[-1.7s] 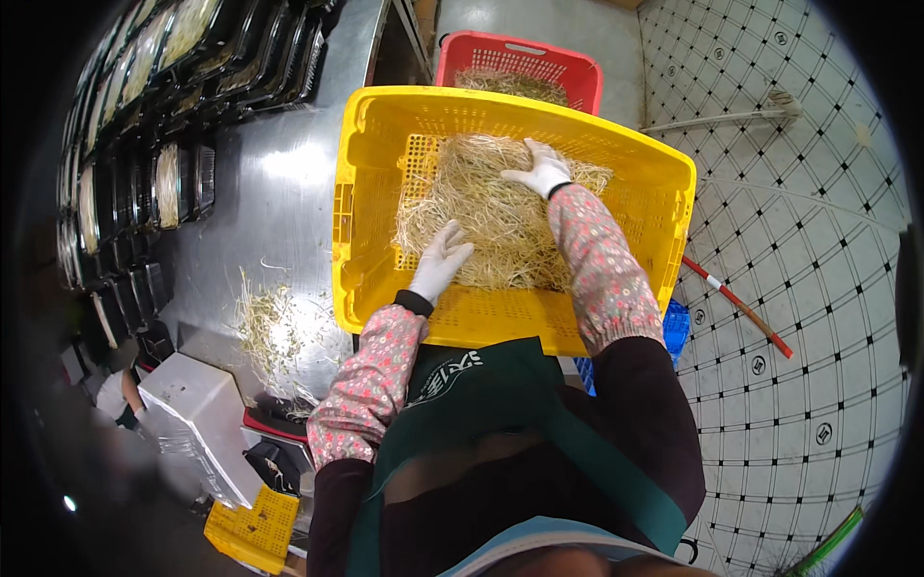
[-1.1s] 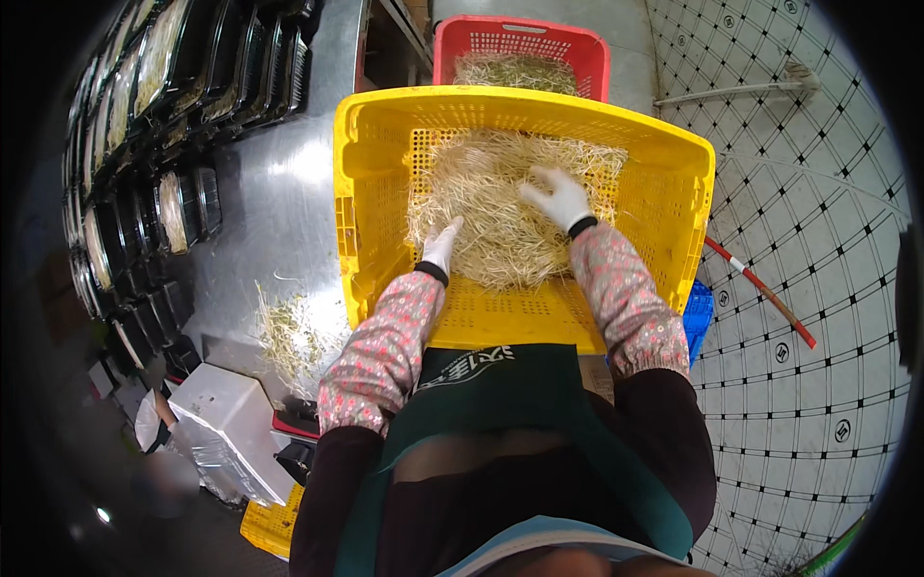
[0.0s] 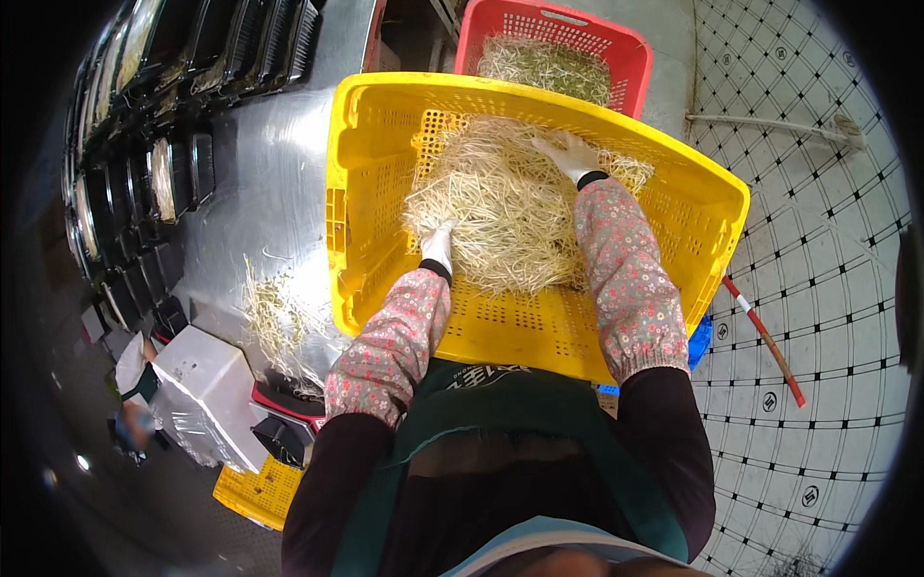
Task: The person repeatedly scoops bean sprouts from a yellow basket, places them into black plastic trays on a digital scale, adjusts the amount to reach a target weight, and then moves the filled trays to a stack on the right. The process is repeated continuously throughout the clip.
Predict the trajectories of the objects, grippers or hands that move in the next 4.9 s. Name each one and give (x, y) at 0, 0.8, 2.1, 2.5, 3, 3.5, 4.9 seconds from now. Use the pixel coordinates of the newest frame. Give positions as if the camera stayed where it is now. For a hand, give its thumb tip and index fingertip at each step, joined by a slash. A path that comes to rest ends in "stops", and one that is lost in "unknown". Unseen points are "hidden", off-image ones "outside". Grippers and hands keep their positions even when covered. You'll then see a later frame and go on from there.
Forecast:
bunch of bean sprouts: (500, 209) (476, 194) (274, 374) (279, 342) (262, 324) (244, 324) (271, 323)
left hand: (452, 216)/(444, 221) (473, 226)/(454, 205) (297, 382)/(291, 342) (320, 359)/(326, 335) (316, 357)/(263, 353) (295, 356)/(269, 353) (307, 354)/(320, 340)
right hand: (530, 148)/(560, 133) (501, 193)/(523, 158) (261, 402)/(228, 356) (250, 333)/(218, 314) (323, 309)/(260, 303) (268, 298)/(230, 291) (278, 317)/(255, 278)

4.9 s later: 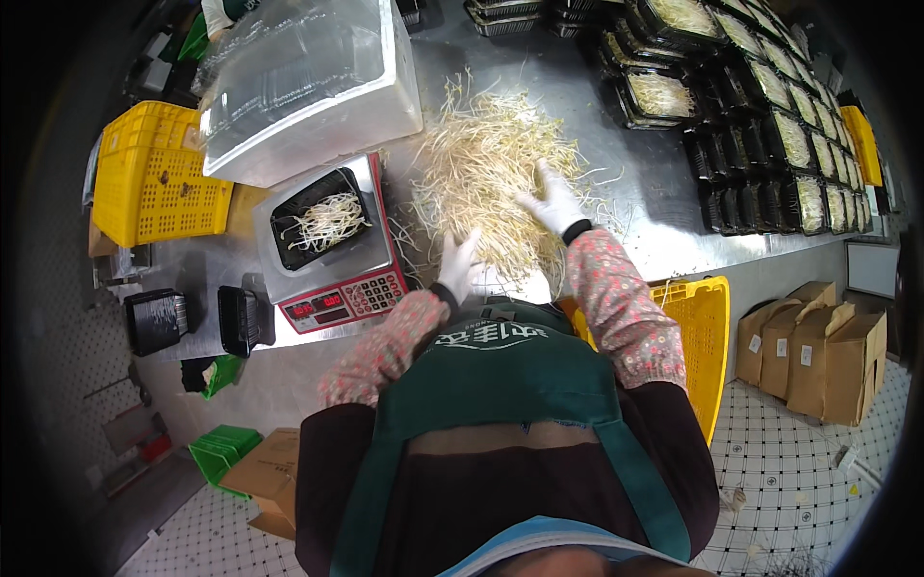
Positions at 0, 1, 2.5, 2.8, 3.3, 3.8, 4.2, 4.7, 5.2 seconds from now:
bunch of bean sprouts: (491, 180) (493, 177) (501, 178) (504, 155) (503, 160) (498, 176) (511, 171) (506, 178) (490, 189)
left hand: (477, 231)/(461, 230) (465, 214)/(457, 200) (477, 283)/(465, 224) (476, 211)/(480, 148) (477, 217)/(473, 205) (475, 263)/(489, 220) (500, 222)/(497, 160) (474, 219)/(488, 202) (456, 260)/(444, 246)
right hand: (517, 197)/(541, 164) (532, 195)/(563, 172) (514, 272)/(520, 202) (531, 208)/(524, 145) (561, 187)/(544, 155) (522, 219)/(516, 165) (542, 222)/(546, 176) (601, 165)/(606, 157) (509, 201)/(529, 155)

